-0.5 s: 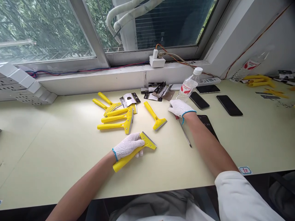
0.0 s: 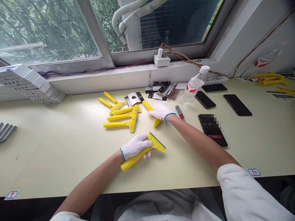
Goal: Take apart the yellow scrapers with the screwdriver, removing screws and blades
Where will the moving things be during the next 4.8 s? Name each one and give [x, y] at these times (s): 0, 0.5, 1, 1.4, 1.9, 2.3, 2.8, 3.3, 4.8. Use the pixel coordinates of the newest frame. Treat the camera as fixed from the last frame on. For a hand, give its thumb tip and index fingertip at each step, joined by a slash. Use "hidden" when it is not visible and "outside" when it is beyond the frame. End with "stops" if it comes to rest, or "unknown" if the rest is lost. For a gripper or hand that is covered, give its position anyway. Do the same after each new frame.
yellow scraper: [148, 111] [142, 110] stops
left hand: [154, 144]/[155, 145] [155, 146]/[156, 146] [154, 144]/[158, 139] [152, 141]/[150, 140] [152, 141]/[149, 141] [154, 142]/[151, 141] [153, 143]/[150, 140] [155, 144]/[152, 141] [153, 140]/[153, 140]

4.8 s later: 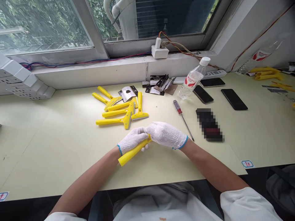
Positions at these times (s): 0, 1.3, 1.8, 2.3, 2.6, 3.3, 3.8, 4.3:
red-handled screwdriver: [182, 117] [182, 117] [182, 117] [182, 117] [185, 118] [185, 111] [180, 112] [177, 119]
left hand: [151, 136]/[151, 136] [148, 133]/[149, 133] [148, 133]/[148, 133] [150, 134]/[150, 133] [149, 137]/[147, 141] [151, 139]/[149, 143] [152, 138]/[151, 141] [150, 136]/[151, 138]

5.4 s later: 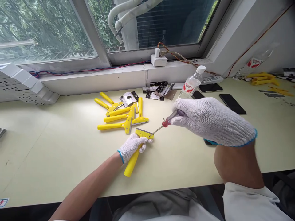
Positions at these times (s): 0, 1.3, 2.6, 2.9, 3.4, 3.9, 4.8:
red-handled screwdriver: [166, 123] [169, 120] [167, 122] [168, 122] [167, 121] [167, 119] [167, 115]
right hand: [171, 118]/[177, 119] [169, 103]/[177, 108] [166, 114]/[170, 115] [175, 118]/[172, 126] [169, 113]/[172, 118] [168, 108]/[175, 111] [174, 106]/[175, 103]

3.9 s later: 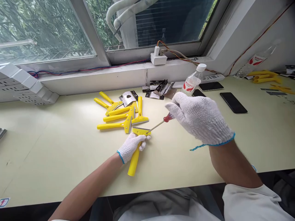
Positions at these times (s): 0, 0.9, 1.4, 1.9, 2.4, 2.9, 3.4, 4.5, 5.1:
metal scraper blade: [142, 128] [141, 127] [145, 128] [148, 134] [154, 138] [152, 133] [151, 132] [149, 133] [162, 110]
small screw: [147, 133] [145, 133] [149, 134] [151, 141] hidden hidden hidden [150, 138] [150, 137]
left hand: [147, 136]/[149, 137] [145, 135]/[148, 137] [148, 138]/[151, 139] [150, 145]/[156, 143] [148, 143]/[156, 137] [146, 137]/[150, 142] [146, 137]/[150, 143] [147, 141]/[150, 144] [148, 141]/[150, 143]
right hand: [168, 108]/[174, 110] [173, 105]/[174, 102] [177, 111]/[178, 112] unknown

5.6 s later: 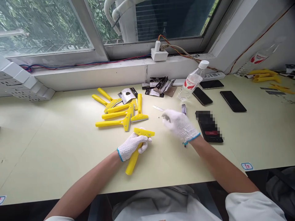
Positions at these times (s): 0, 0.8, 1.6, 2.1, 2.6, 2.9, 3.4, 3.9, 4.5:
metal scraper blade: [159, 109] [159, 109] [159, 109] [161, 108] [173, 104] stops
small screw: [149, 134] hidden [159, 117] stops
left hand: [148, 138]/[149, 141] [150, 141]/[148, 144] [151, 139]/[150, 142] [151, 140]/[151, 142] [151, 140]/[151, 143] [151, 139]/[150, 145] [152, 140]/[149, 149] [152, 151]/[153, 151] [152, 152]/[153, 156]
right hand: [163, 119]/[162, 118] [151, 135]/[149, 136] [167, 121]/[163, 118] [166, 118]/[164, 109] [164, 119]/[164, 108] [158, 131]/[156, 117] [162, 140]/[158, 128] [160, 146]/[161, 151] [160, 151]/[156, 157]

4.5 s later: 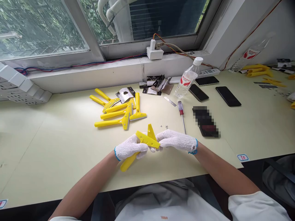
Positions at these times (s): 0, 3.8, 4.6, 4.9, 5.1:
yellow scraper: [137, 152] [151, 107] stops
yellow scraper: [137, 107] [143, 121] [146, 139] stops
red-handled screwdriver: [182, 116] hidden [180, 108] [185, 108] [183, 109]
yellow clamp plate: [151, 132] [162, 103] stops
left hand: [151, 148]/[152, 152] [140, 125]/[141, 123] [153, 134]/[153, 124] stops

